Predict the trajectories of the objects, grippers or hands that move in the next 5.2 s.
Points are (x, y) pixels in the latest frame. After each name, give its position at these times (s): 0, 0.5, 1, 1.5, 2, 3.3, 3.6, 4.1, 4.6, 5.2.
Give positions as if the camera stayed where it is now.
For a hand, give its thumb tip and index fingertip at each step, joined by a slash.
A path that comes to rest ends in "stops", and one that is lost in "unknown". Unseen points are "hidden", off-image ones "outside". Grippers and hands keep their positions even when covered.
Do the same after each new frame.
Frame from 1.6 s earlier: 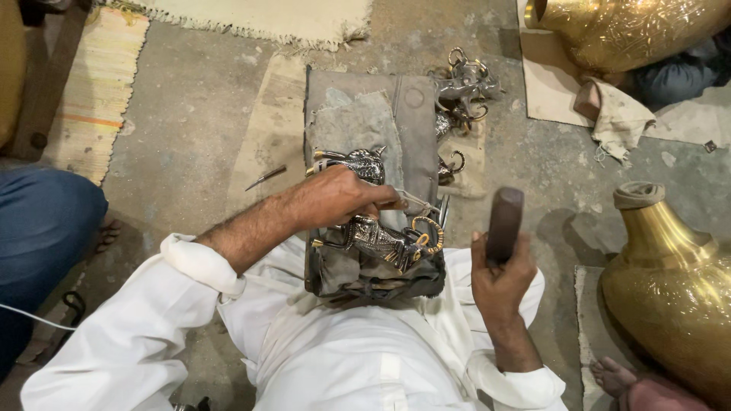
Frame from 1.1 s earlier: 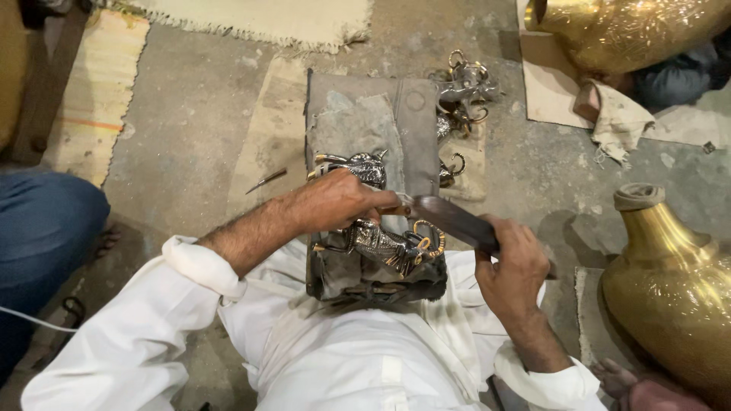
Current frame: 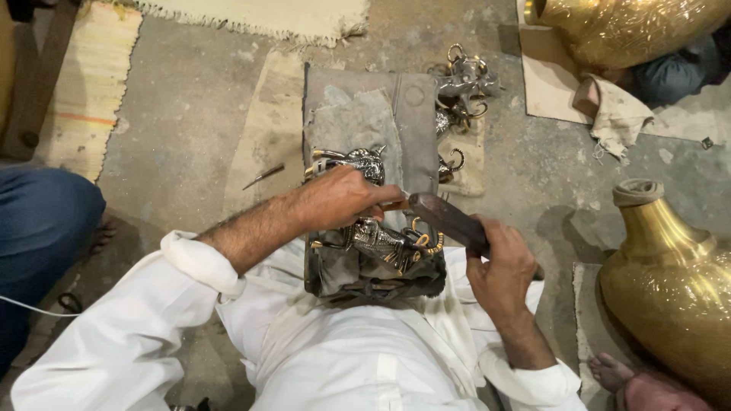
dark wooden mallet stick: (472, 232) (480, 233) (506, 233) (472, 232) (473, 241) (472, 246) (473, 231) (474, 233) (472, 240) (453, 226)
left hand: (381, 220)/(395, 199) (380, 220)/(400, 200) (373, 213)/(397, 199) (385, 222)/(403, 201) (387, 221)/(409, 205) (384, 220)/(404, 199) (387, 215)/(404, 193) (387, 215)/(402, 194) (385, 216)/(404, 195) (389, 211)/(393, 185)
right hand: (475, 244)/(481, 217) (478, 244)/(492, 226) (483, 244)/(501, 226) (459, 243)/(476, 231) (465, 247)/(480, 240) (469, 260)/(475, 236) (457, 240)/(474, 229) (466, 241)/(476, 222) (470, 249)/(481, 228) (441, 242)/(454, 227)

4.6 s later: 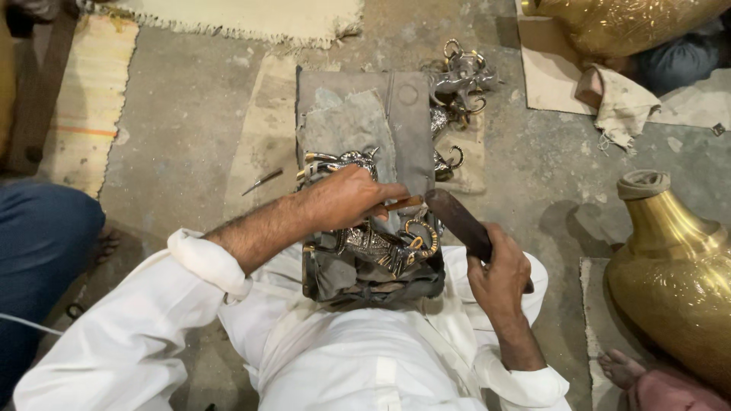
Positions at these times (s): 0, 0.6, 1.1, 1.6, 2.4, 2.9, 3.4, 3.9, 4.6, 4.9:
dark wooden mallet stick: (475, 237) (455, 224) (469, 211) (485, 200) (463, 221) (453, 211) (444, 158) (469, 142) (450, 136) (446, 125)
small brown-handled chisel: (399, 204) (390, 194) (392, 192) (393, 195) (366, 170) (343, 194) (342, 203) stops
left hand: (385, 217)/(403, 195) (389, 211)/(392, 185) (388, 211)/(391, 185) (386, 211)/(394, 184) (376, 191)/(376, 158) (360, 203)/(346, 182) (355, 204)/(340, 188) (359, 204)/(343, 192) stops
right hand: (474, 247)/(483, 226) (444, 241)/(457, 225) (466, 221)/(475, 201) (466, 216)/(479, 205) (462, 241)/(468, 223) (438, 232)/(445, 216) (451, 168)/(445, 143) (449, 144)/(441, 128) (445, 144)/(438, 116) (455, 138)/(451, 108)

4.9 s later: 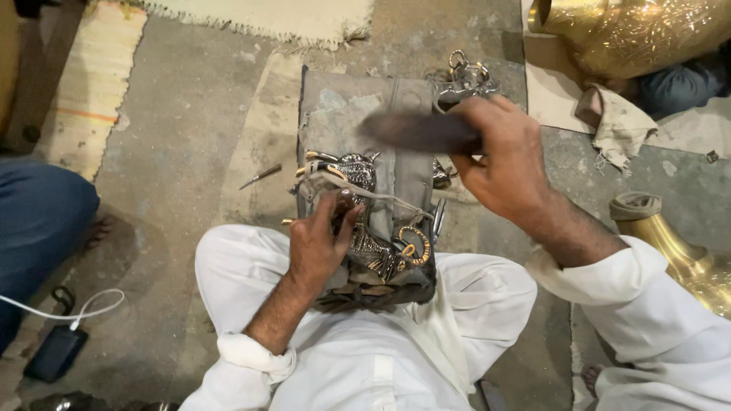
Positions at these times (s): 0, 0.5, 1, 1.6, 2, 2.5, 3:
dark wooden mallet stick: (445, 135) (460, 160) (457, 157) (454, 135) (474, 149) (463, 170) (479, 169)
small brown-handled chisel: (344, 205) (344, 194) (350, 198) (353, 196) (354, 192) (354, 186) (363, 185)
left hand: (356, 209)/(344, 192) (353, 203)/(347, 179) (357, 204)/(352, 184) (359, 205)/(355, 181) (360, 206)/(356, 183) (363, 198)/(359, 175) (363, 201)/(370, 181)
right hand: (453, 148)/(452, 118) (461, 175)/(449, 147) (467, 170)/(450, 144) (451, 158)/(455, 133) (469, 154)/(457, 135) (467, 185)/(461, 161) (478, 174)/(475, 153)

